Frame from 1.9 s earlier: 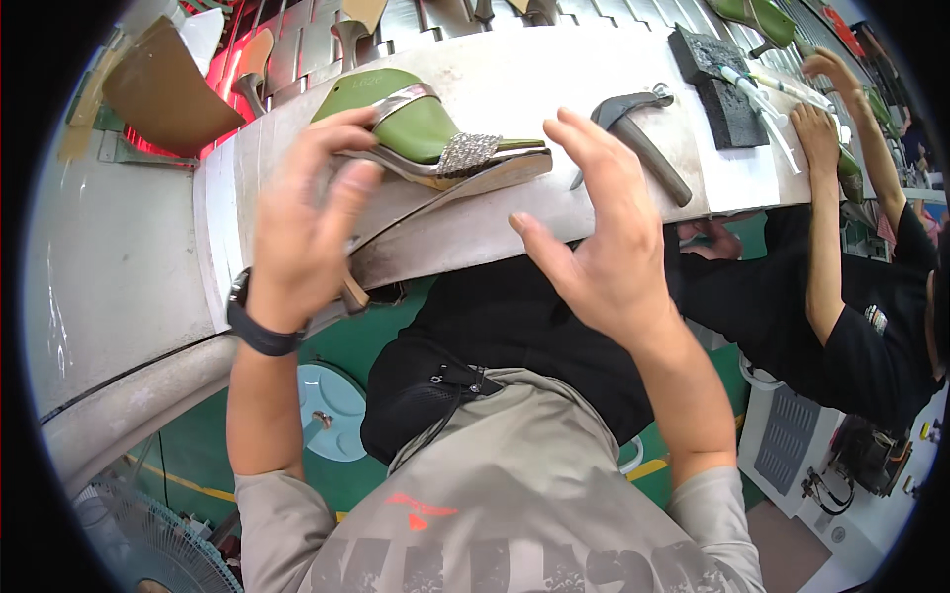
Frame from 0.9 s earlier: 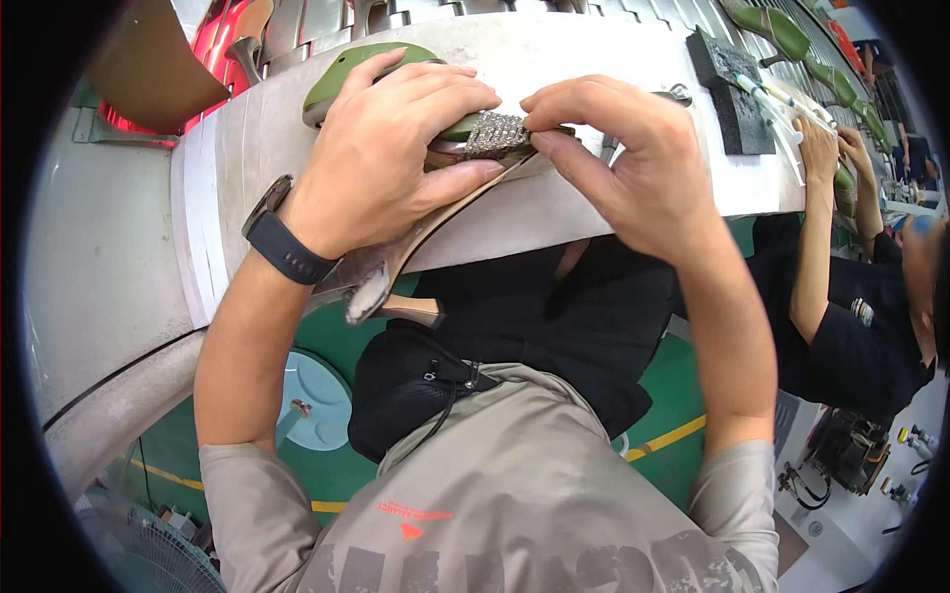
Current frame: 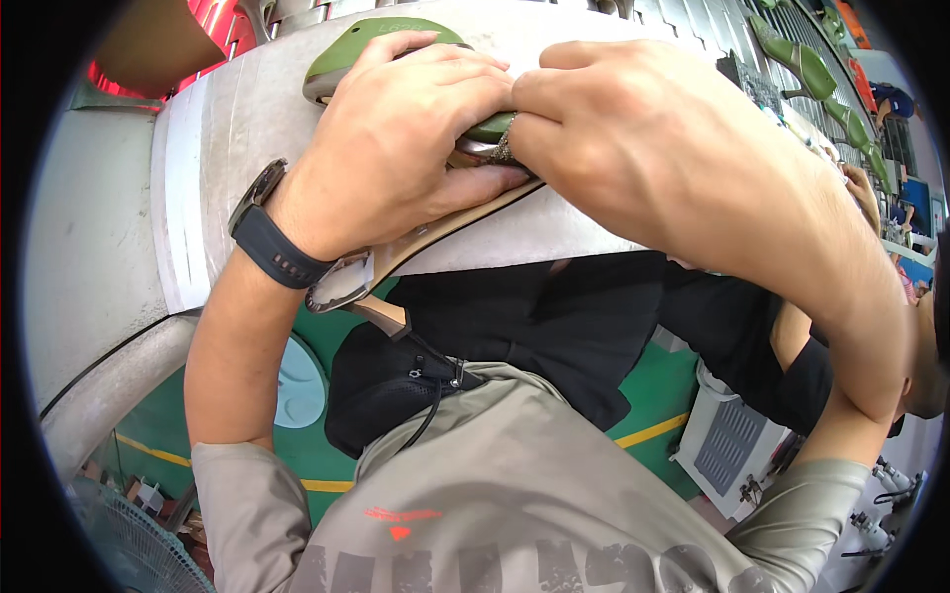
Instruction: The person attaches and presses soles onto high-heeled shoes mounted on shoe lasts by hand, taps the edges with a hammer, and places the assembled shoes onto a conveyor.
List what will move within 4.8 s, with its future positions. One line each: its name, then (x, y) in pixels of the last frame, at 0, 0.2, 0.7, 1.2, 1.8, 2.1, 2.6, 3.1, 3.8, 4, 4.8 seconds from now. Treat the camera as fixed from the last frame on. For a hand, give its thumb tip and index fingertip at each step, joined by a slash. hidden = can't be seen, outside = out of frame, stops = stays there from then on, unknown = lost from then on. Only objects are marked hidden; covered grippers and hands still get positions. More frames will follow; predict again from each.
tan sole with metallic high heel: (438, 231) (435, 235) (433, 233) (442, 224) (438, 229) (440, 231) (429, 221) (434, 196) (462, 173) (468, 173) (471, 179)
green shoe last with metallic and rhinestone upper: (438, 92) (435, 97) (434, 101) (451, 96) (449, 93) (446, 94) (446, 92) (467, 103) (463, 94) (461, 94) (445, 87)
left hand: (489, 164)/(522, 89) (490, 160)/(526, 90) (494, 156)/(535, 98) (499, 158)/(537, 102) (498, 155)/(530, 102) (497, 161)/(531, 104) (493, 149)/(530, 95) (438, 224)/(435, 172) (429, 165)/(425, 153) (431, 167)/(428, 156) (422, 176)/(411, 159)
right hand: (572, 173)/(581, 149) (608, 166)/(601, 149) (591, 162)/(572, 141) (576, 135)/(575, 125) (563, 142)/(569, 129) (557, 148)/(565, 122) (561, 155)/(569, 126) (550, 164)/(559, 112) (541, 159)/(552, 106) (544, 158)/(552, 108) (524, 156)/(558, 121)

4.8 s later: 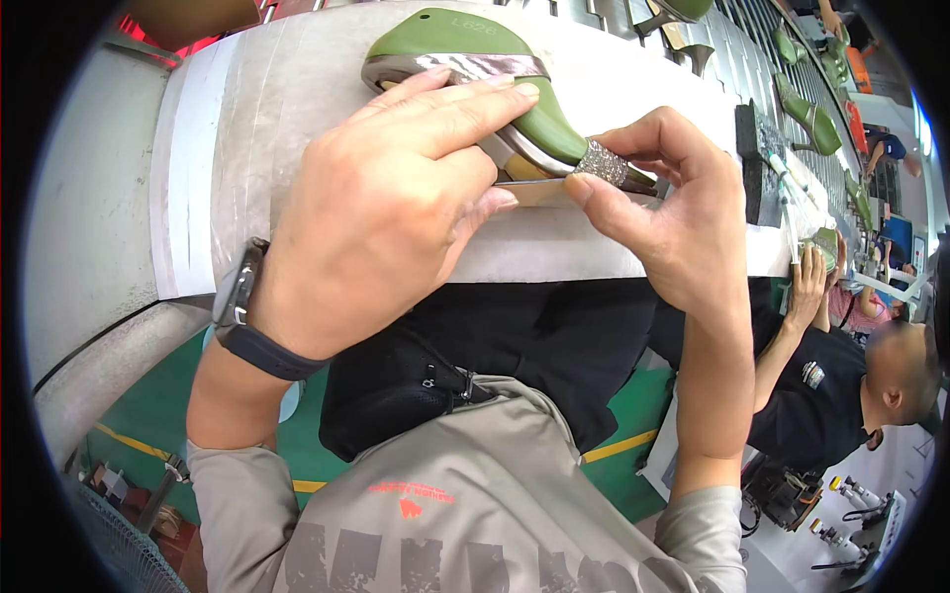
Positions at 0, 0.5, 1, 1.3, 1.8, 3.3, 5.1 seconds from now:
tan sole with metallic high heel: (517, 193) (515, 183) (559, 114) (598, 130) (599, 133) (564, 212) (600, 189)
green shoe last with metallic and rhinestone upper: (512, 96) (509, 76) (511, 140) (537, 156) (535, 173) (521, 192) (528, 211)
left hand: (476, 185)/(473, 165) (483, 147)/(491, 119) (481, 50)/outside (556, 49)/(558, 5) (552, 61)/(561, 3) outside/(598, 96) (649, 71)/(631, 88)
right hand: (577, 179)/(610, 149) (537, 155)/(600, 121) (635, 138)/(598, 179) (592, 255)/(626, 170) (590, 236)/(596, 171) (593, 209)/(612, 152) (594, 189)/(586, 180)

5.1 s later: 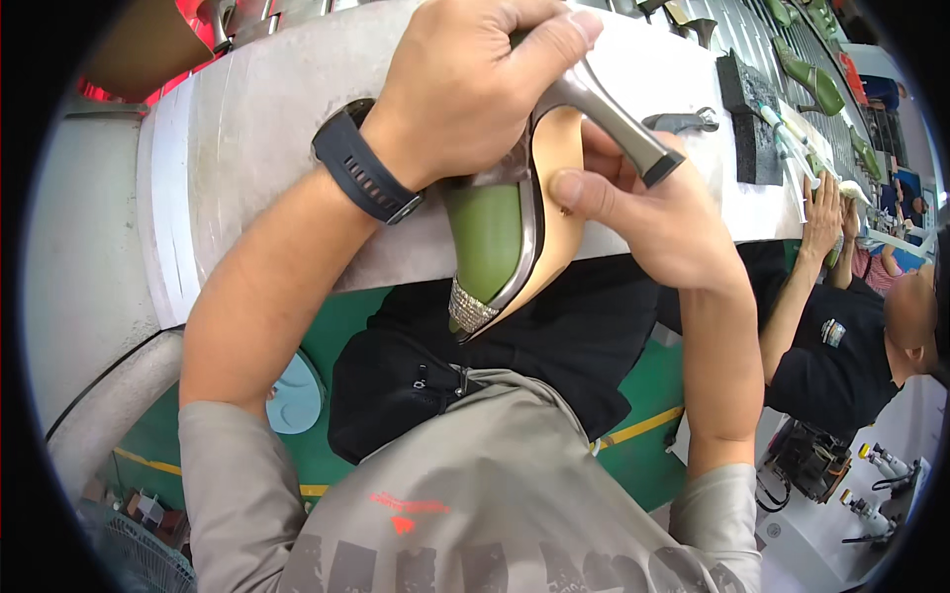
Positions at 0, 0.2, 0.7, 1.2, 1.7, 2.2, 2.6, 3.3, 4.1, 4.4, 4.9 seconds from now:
tan sole with metallic high heel: (558, 166) (563, 160) (569, 170) (564, 157) (439, 175) (453, 217) (444, 219) (460, 196) (470, 190) (483, 191) (521, 195)
green shoe last with metallic and rhinestone upper: (484, 200) (491, 199) (503, 193) (496, 194) (436, 122) (440, 140) (428, 156) (442, 144) (462, 125) (468, 132) (506, 133)
dark cobbler's hammer: (668, 127) (668, 127) (668, 127) (668, 127) (668, 127) (668, 127) (668, 127) (668, 127) (668, 127) (668, 127) (677, 199)
left hand: (586, 30)/(578, 53) (579, 11)/(581, 33) outside/(569, 26) (595, 32)/(557, 26) (385, 210)/(343, 118) (469, 292)/(420, 144) (429, 220)/(427, 129) (411, 195)/(401, 184) (433, 193)/(458, 143) (442, 173)/(437, 107) (494, 201)/(469, 126)
right hand: (549, 166)/(546, 158) (548, 175)/(541, 155) (541, 129)/(541, 103) (546, 189)/(542, 143) (469, 165)/(489, 63) (477, 215)/(477, 119) (462, 187)/(496, 162) (500, 171)/(508, 150) (482, 182)/(504, 158) (544, 159)/(543, 97) (662, 164)/(672, 124)

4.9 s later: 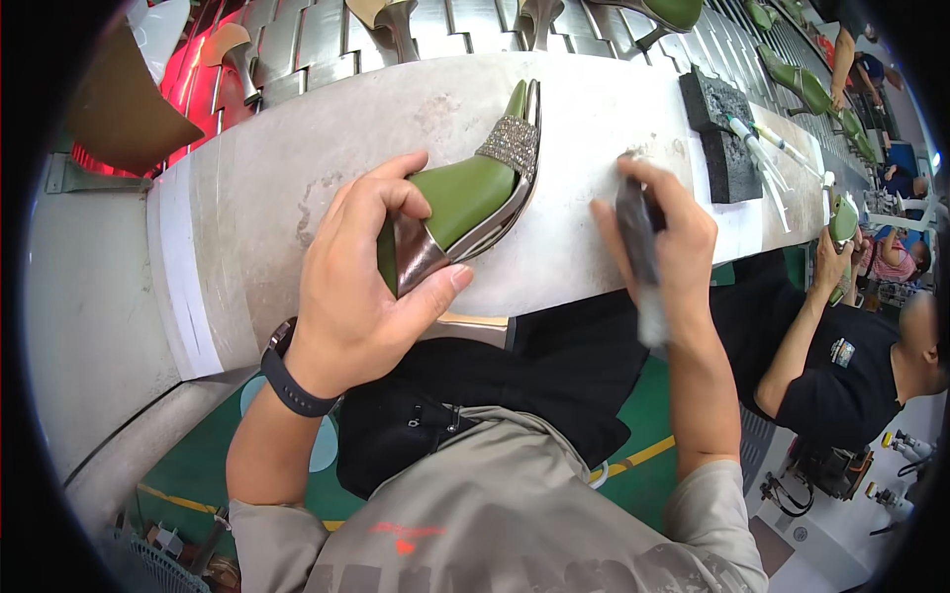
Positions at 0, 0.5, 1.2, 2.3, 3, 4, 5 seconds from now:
tan sole with metallic high heel: (472, 261) (477, 260) (484, 263) (473, 258) (457, 272) (491, 171) (578, 358)
green shoe last with metallic and rhinestone upper: (453, 205) (455, 204) (460, 208) (462, 206) (465, 203) (450, 154) (441, 280)
dark cobbler's hammer: (638, 237) (675, 171) (674, 144) (531, 364) (526, 359) (633, 118) (894, 408)
left hand: (449, 269)/(417, 204) (447, 272)/(428, 187) (447, 276)/(433, 192) (435, 281)/(440, 169) (457, 281)/(442, 160) (491, 176)/(454, 43) (599, 300)/(666, 205)
right hand: (621, 203)/(626, 160) (616, 154)/(595, 147) (603, 155)/(597, 150) (468, 354)/(482, 296) (479, 336)/(489, 282) (588, 85)/(575, 89) (840, 427)/(790, 281)

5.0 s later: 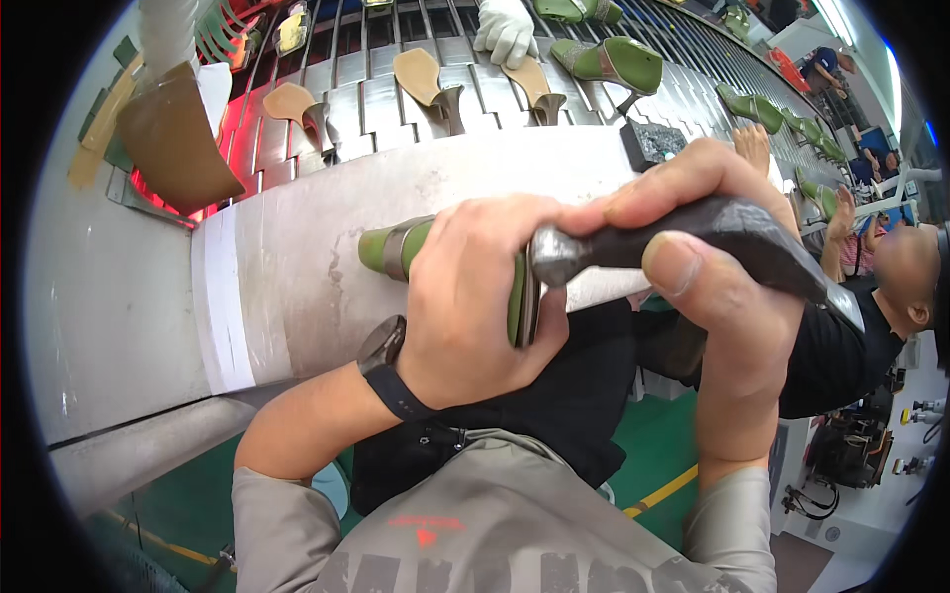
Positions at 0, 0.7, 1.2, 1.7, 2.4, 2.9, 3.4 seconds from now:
tan sole with metallic high heel: (531, 304) (444, 248) (446, 243) (450, 247) (457, 252) (457, 253) (460, 263)
green shoe last with metallic and rhinestone upper: (445, 259) (409, 267) (411, 258) (417, 268) stops
dark cobbler's hammer: (712, 237) (544, 434) (567, 350) (564, 329) (526, 206) (509, 193) (462, 168)
left hand: (547, 278)/(552, 196) (496, 334)/(447, 282) (488, 327)/(451, 283) (466, 326)/(463, 302) (489, 345)/(458, 310) (489, 344)/(458, 303) (475, 343)/(456, 314)
right hand: (651, 248)/(625, 211) (493, 426)/(504, 391) (523, 351)/(527, 316) (524, 339)/(531, 303) (482, 217)/(488, 226) (520, 137)/(499, 165) (449, 121)/(447, 152)

